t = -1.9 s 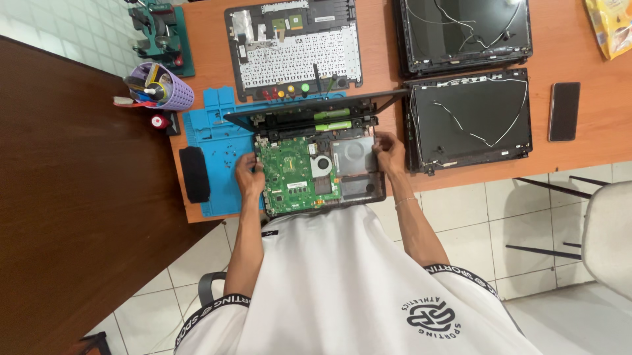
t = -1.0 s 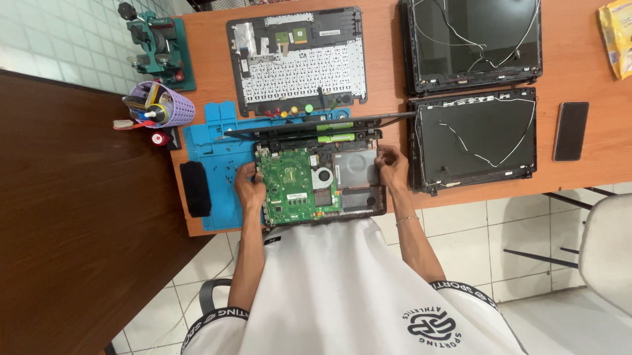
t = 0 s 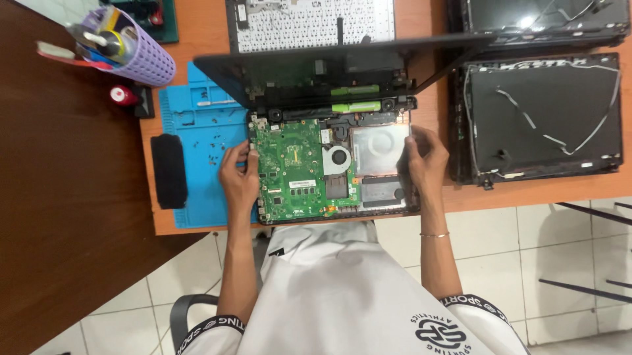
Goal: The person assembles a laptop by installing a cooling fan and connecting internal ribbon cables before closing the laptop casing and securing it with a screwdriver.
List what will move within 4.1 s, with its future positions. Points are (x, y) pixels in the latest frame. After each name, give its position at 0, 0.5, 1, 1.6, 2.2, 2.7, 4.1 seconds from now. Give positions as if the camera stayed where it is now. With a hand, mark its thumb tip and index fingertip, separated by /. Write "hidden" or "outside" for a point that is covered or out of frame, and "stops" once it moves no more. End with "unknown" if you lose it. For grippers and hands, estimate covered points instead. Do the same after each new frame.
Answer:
left hand: (253, 151)/(250, 141) (252, 157)/(247, 145) (251, 160)/(246, 146) (272, 159)/(268, 150) (301, 148)/(303, 140) (305, 149)/(306, 142) (305, 150)/(307, 145)
right hand: (410, 139)/(413, 127) (407, 146)/(410, 132) (336, 187)/(339, 156) (336, 185)/(335, 154) (322, 152)/(323, 142) (318, 148)/(321, 146) (324, 148)/(327, 146)

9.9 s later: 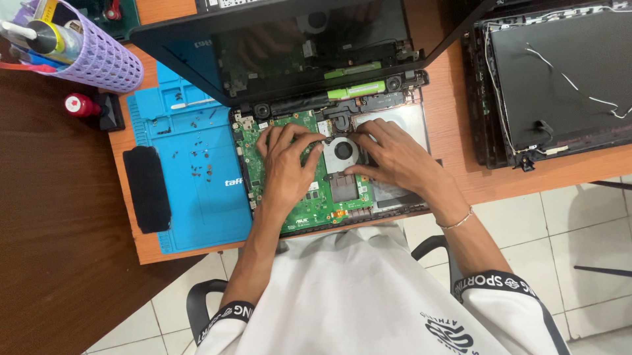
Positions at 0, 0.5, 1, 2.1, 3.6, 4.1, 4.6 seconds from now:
right hand: (349, 175)/(355, 138) (351, 175)/(356, 138) (346, 170)/(346, 138) (357, 148)/(352, 127) (360, 136)/(351, 134) (350, 152)/(350, 143) (343, 163)/(336, 135)

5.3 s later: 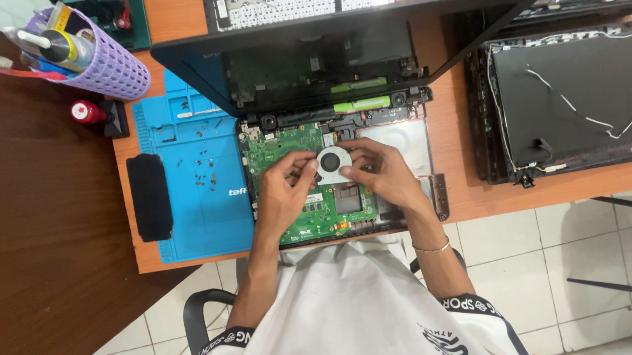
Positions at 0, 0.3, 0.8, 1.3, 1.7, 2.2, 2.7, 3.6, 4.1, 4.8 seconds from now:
silver cooling fan: (333, 165) (335, 156) (351, 140) (384, 41) outside (297, 17) (297, 34) (297, 26) stops
left hand: (316, 164)/(318, 158) (316, 157)/(315, 151) (327, 144)/(327, 132) (327, 37)/(327, 22) outside (272, 12)/(277, 14) (275, 31)/(279, 35) outside (289, 70)/(283, 84) (310, 158)/(309, 150)
right hand: (343, 173)/(338, 148) (354, 159)/(346, 139) (375, 145)/(365, 125) (438, 47)/(416, 17) outside (324, 13)/(312, 7) (326, 29)/(314, 20) outside (462, 27)/(455, 44) (344, 159)/(336, 127)

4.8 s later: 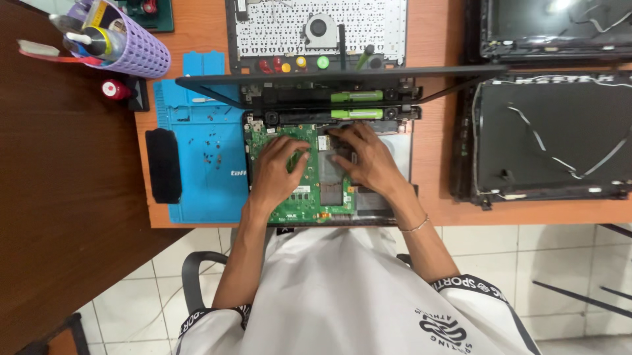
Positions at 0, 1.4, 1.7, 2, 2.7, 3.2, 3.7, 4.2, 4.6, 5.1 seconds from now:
left hand: (306, 155)/(307, 148) (306, 158)/(309, 151) (305, 157)/(307, 152) (304, 156)/(307, 151) (319, 152)/(316, 141) (319, 146)/(315, 146) stops
right hand: (335, 161)/(333, 132) (327, 160)/(328, 141) (328, 159)/(329, 140) (329, 159)/(329, 140) (328, 163)/(330, 141) (334, 149)/(336, 142) (334, 147)/(336, 142) (336, 145)/(338, 141) (338, 147)/(339, 141) (325, 169)/(326, 142)

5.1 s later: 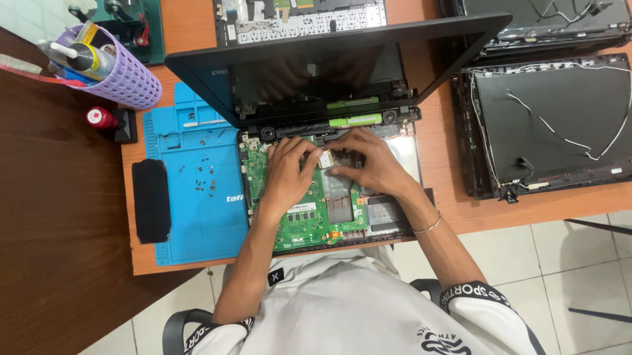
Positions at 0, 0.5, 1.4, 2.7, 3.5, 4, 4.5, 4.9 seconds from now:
small white-labelled wireless card: (326, 159) (330, 158) (327, 155) (349, 119) outside (319, 38) (321, 48) (321, 43)
left hand: (319, 152)/(316, 155) (316, 158)/(317, 153) (320, 164)/(319, 142) (341, 135)/(337, 104) outside (308, 35)/(312, 36) (309, 45)/(312, 48) (309, 41)/(312, 45)
right hand: (331, 175)/(328, 147) (333, 172)/(335, 148) (339, 158)/(334, 148) (364, 137)/(355, 113) outside (339, 26)/(328, 30) (335, 37)/(330, 43) (336, 34)/(330, 36)

